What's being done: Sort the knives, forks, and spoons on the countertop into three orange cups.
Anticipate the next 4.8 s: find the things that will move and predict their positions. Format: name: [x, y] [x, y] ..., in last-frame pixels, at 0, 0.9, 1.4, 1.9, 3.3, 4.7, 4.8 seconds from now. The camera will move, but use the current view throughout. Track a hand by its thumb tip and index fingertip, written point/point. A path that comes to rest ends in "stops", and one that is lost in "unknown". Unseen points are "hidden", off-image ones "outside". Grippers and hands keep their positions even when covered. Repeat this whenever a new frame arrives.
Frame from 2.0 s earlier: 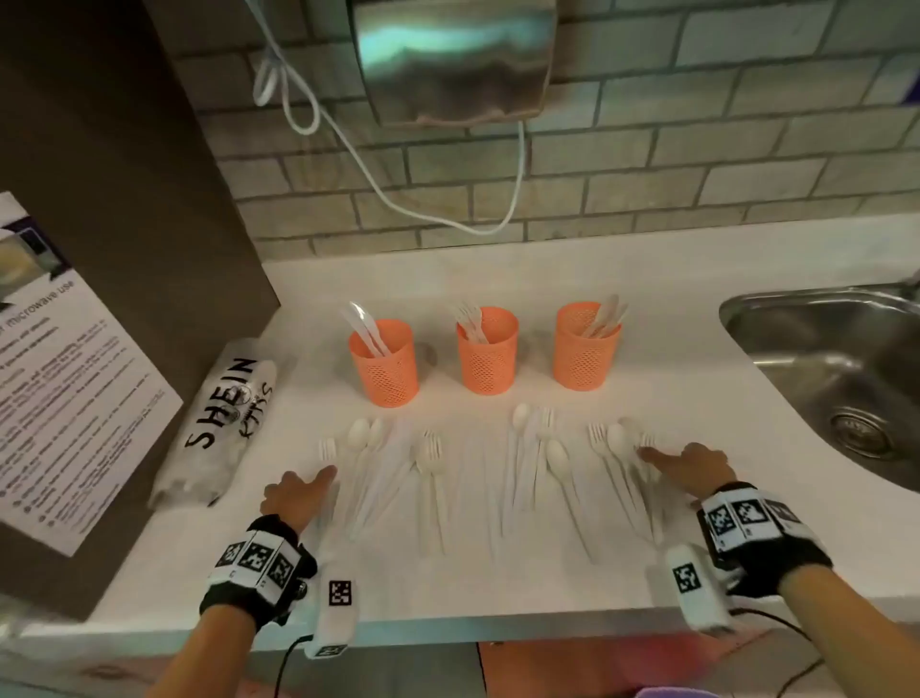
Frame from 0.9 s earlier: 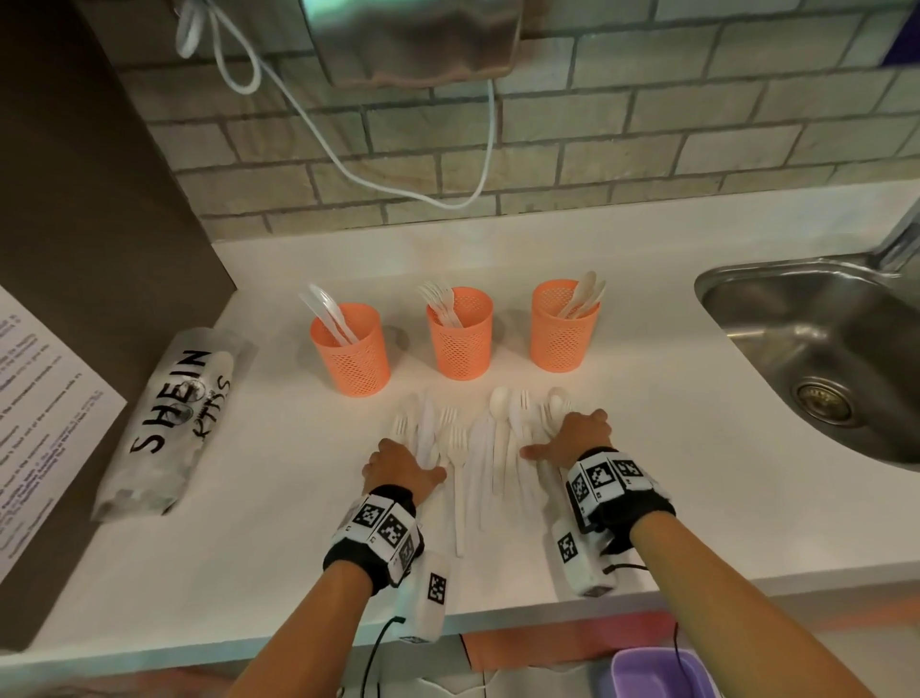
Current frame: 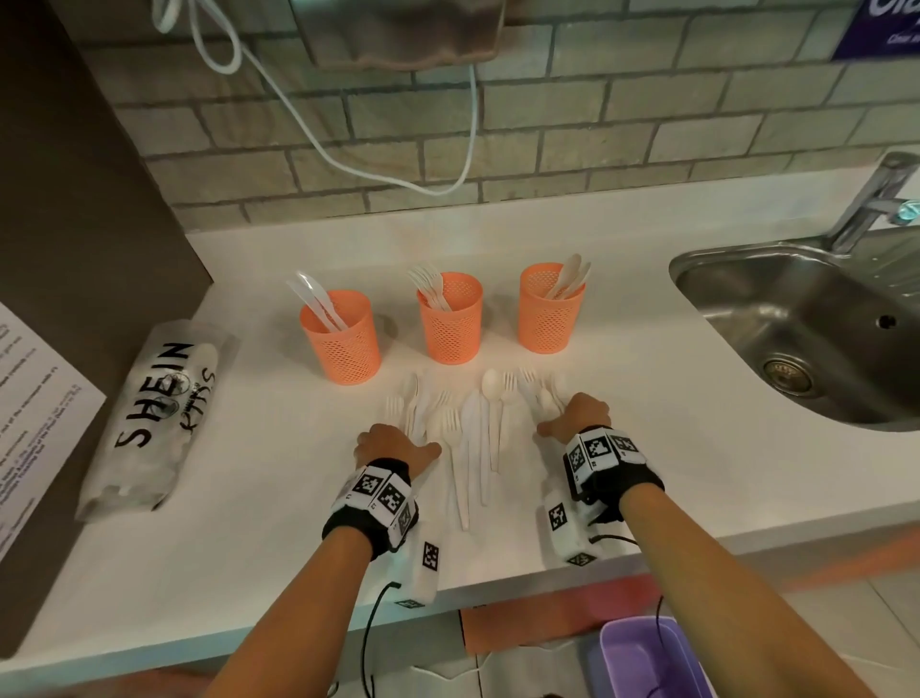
bunch of white plastic cutlery: [546, 403] [553, 373] [549, 371] [511, 348] [530, 303] [523, 307] [530, 311]
bunch of white plastic cutlery: [408, 414] [404, 395] [426, 379] [501, 344] hidden hidden hidden
left hand: [435, 444]/[382, 435] [399, 431]/[377, 434] [423, 420]/[412, 432] [501, 371]/[483, 371] [465, 317]/[453, 303] [506, 346]/[547, 356] [515, 351]/[545, 369]
right hand: [536, 429]/[572, 412] [554, 394]/[566, 393] [518, 357]/[527, 372] [484, 340]/[477, 353] [497, 293]/[502, 285] [492, 333]/[507, 304] [500, 331]/[515, 311]

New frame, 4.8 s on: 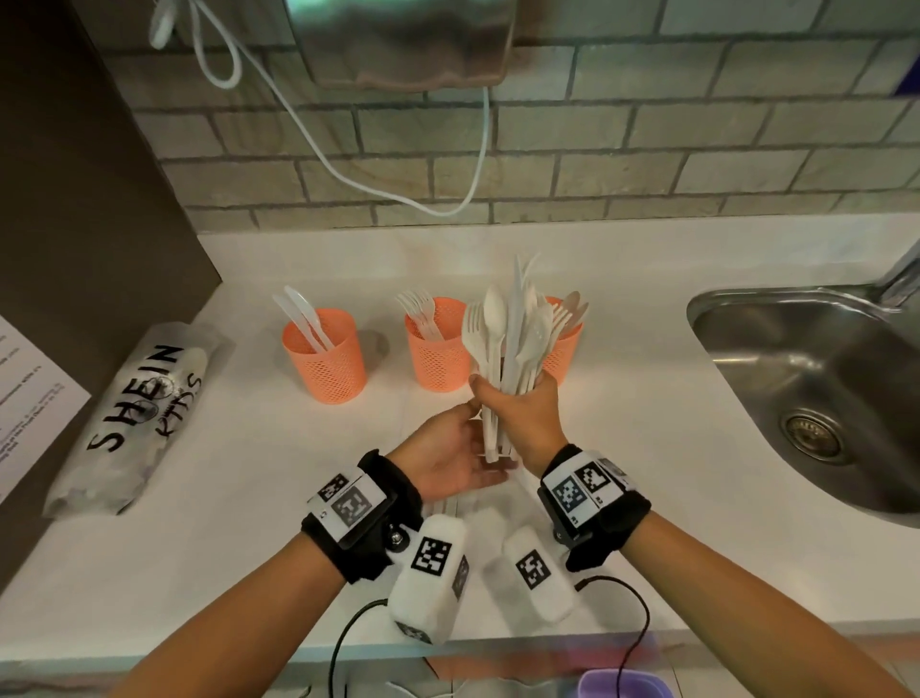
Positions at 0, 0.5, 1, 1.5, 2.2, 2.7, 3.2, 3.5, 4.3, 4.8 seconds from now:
bunch of white plastic cutlery: [506, 357] [525, 392] [506, 398] [492, 389] [496, 380] [491, 389] [484, 395] [480, 398] [479, 405] [482, 414]
bunch of white plastic knives: hidden hidden hidden [466, 326] [406, 292] [419, 297] [364, 264] [412, 306] [424, 304] [415, 277]
left hand: [487, 396]/[517, 419] [529, 359]/[520, 357] [483, 295]/[471, 308] [491, 353]/[475, 343] [425, 300]/[437, 304] [442, 306]/[438, 312] [375, 274]/[392, 273] [437, 332]/[436, 333] [443, 331]/[438, 337] [446, 311]/[432, 314]
right hand: [471, 376]/[486, 357] [481, 422]/[486, 412] [471, 419]/[478, 419] [455, 406]/[459, 397] [467, 387]/[466, 386] [471, 416]/[450, 403] [464, 421]/[453, 415] [459, 424]/[454, 423] [461, 435]/[464, 436] [463, 439]/[457, 440]

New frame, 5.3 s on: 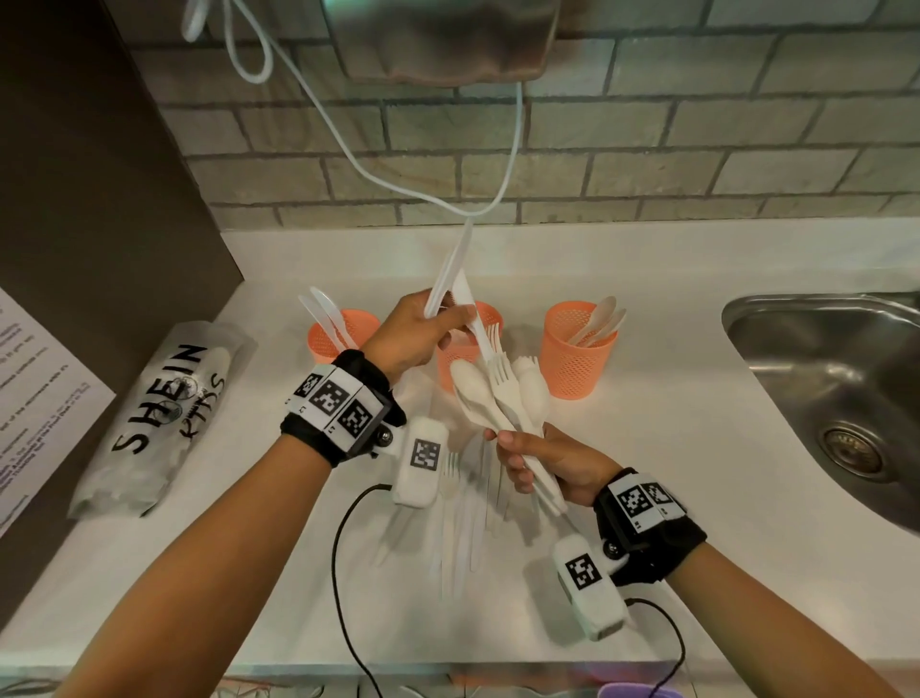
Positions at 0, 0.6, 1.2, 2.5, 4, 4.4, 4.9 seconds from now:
bunch of white plastic cutlery: [517, 419] [523, 420] [557, 387] [506, 399] [528, 398] [520, 409] [518, 398]
bunch of white plastic knives: [450, 281] [340, 282] [291, 261] [318, 324] stops
bunch of white plastic forks: hidden hidden hidden [475, 363] [415, 338] [465, 379] [416, 364]
left hand: [474, 308]/[466, 318] [351, 268]/[355, 267] [310, 230]/[324, 274] [476, 345]/[462, 359] [434, 334]/[447, 336] [498, 382]/[496, 396] [426, 359]/[429, 354]
right hand: [495, 433]/[481, 437] [492, 437]/[497, 439] [521, 404]/[534, 412] [472, 420]/[474, 416] [504, 388]/[502, 395] [493, 397]/[474, 399] [491, 412]/[488, 409]

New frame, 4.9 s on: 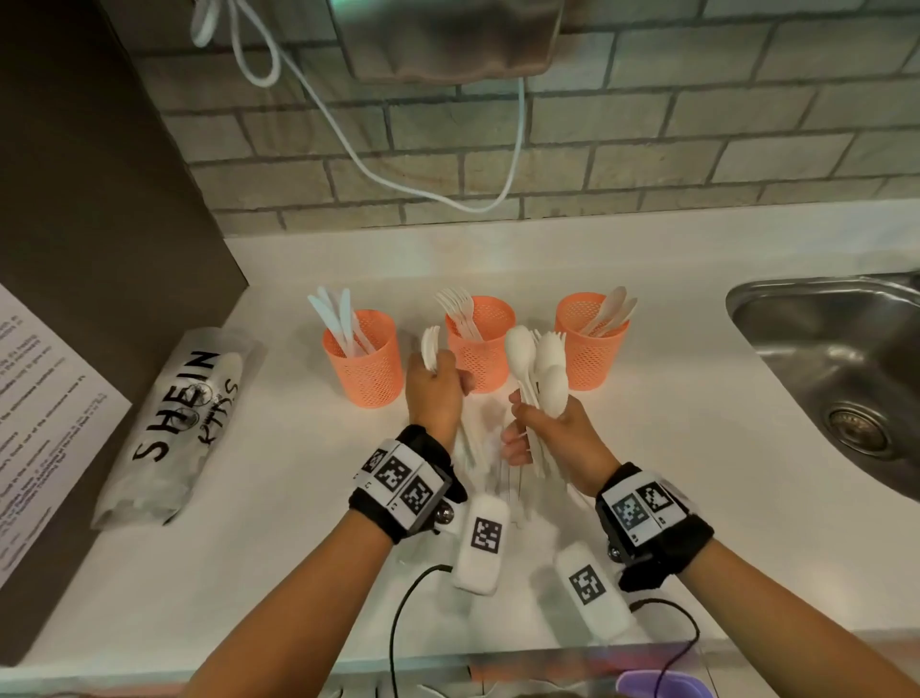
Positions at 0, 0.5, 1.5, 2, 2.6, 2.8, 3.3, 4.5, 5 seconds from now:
bunch of white plastic cutlery: [538, 389] [535, 382] [533, 395] [534, 419] [551, 404] [559, 403] [542, 409] [687, 367] [669, 356]
bunch of white plastic forks: [434, 360] [479, 351] [468, 342] [384, 313] [488, 394] [489, 391] [468, 387] [475, 268] [474, 315]
left hand: [444, 354]/[446, 350] [518, 349]/[504, 355] [499, 339]/[493, 341] [391, 261]/[406, 286] [531, 374]/[538, 392] [532, 373]/[534, 386] [503, 360]/[503, 370] [490, 249]/[496, 253] [484, 278]/[494, 268]
right hand: [512, 403]/[509, 401] [528, 406]/[536, 380] [528, 418]/[540, 399] [515, 441]/[544, 450] [521, 422]/[518, 437] [523, 423]/[504, 427] [518, 416]/[480, 411] [653, 350]/[654, 364] [637, 340]/[644, 356]

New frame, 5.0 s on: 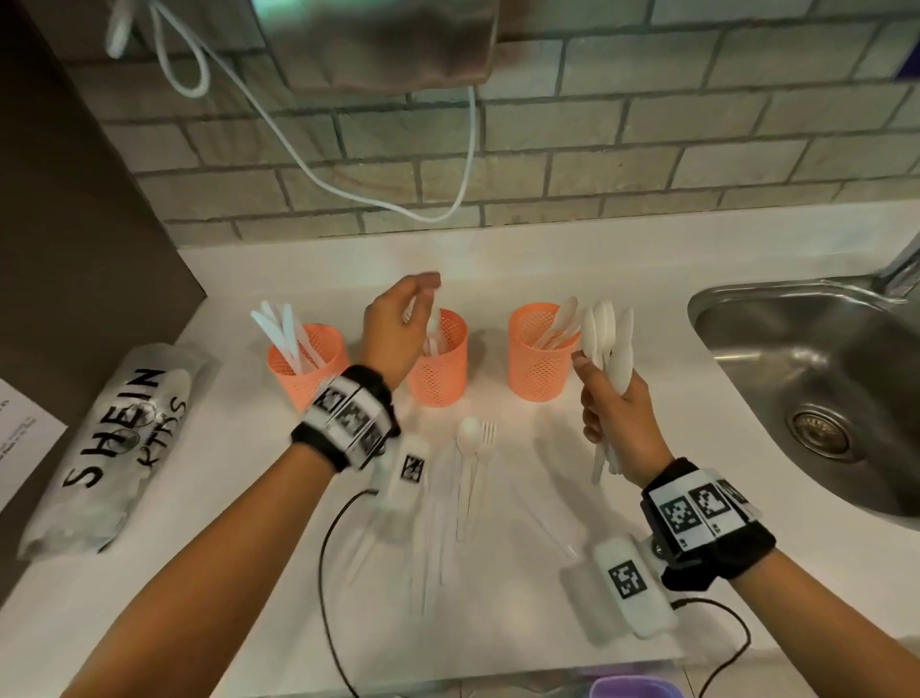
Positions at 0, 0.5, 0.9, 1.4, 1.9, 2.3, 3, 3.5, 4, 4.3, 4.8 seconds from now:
bunch of white plastic cutlery: [608, 371] hidden hidden hidden [531, 321] stops
small bunch of white plastic cutlery: hidden [440, 501] [440, 501] [440, 501] [440, 501] [440, 501] [436, 497] [456, 468] [447, 463] [442, 466] [465, 412]

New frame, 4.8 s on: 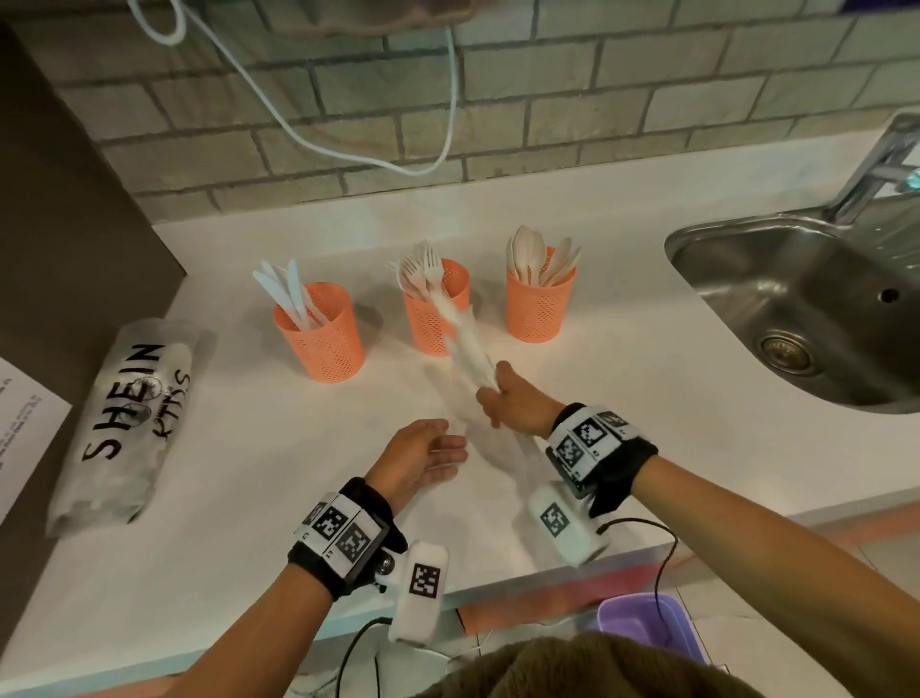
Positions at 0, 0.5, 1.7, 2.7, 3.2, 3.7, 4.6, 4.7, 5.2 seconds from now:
small bunch of white plastic cutlery: [473, 355] [492, 325] [501, 341] [494, 371] [496, 367] [500, 375] [508, 367] [507, 363] [496, 353]
bunch of white plastic knives: hidden hidden hidden [405, 311] [409, 301] [340, 300] [297, 259] stops
left hand: [442, 421]/[454, 424] [460, 378]/[490, 374] [454, 377]/[472, 368] [456, 317]/[451, 332] [432, 301]/[440, 317] [338, 287]/[348, 292] [314, 267]/[290, 240] [312, 259]/[285, 227] [457, 326]/[465, 333]
right hand: [475, 388]/[484, 385] [456, 329]/[457, 331] [465, 338]/[470, 358] [458, 362]/[442, 378] [460, 347]/[435, 361] [463, 366]/[447, 383] [476, 380]/[455, 380] [482, 377]/[450, 375] [472, 368]/[425, 366]

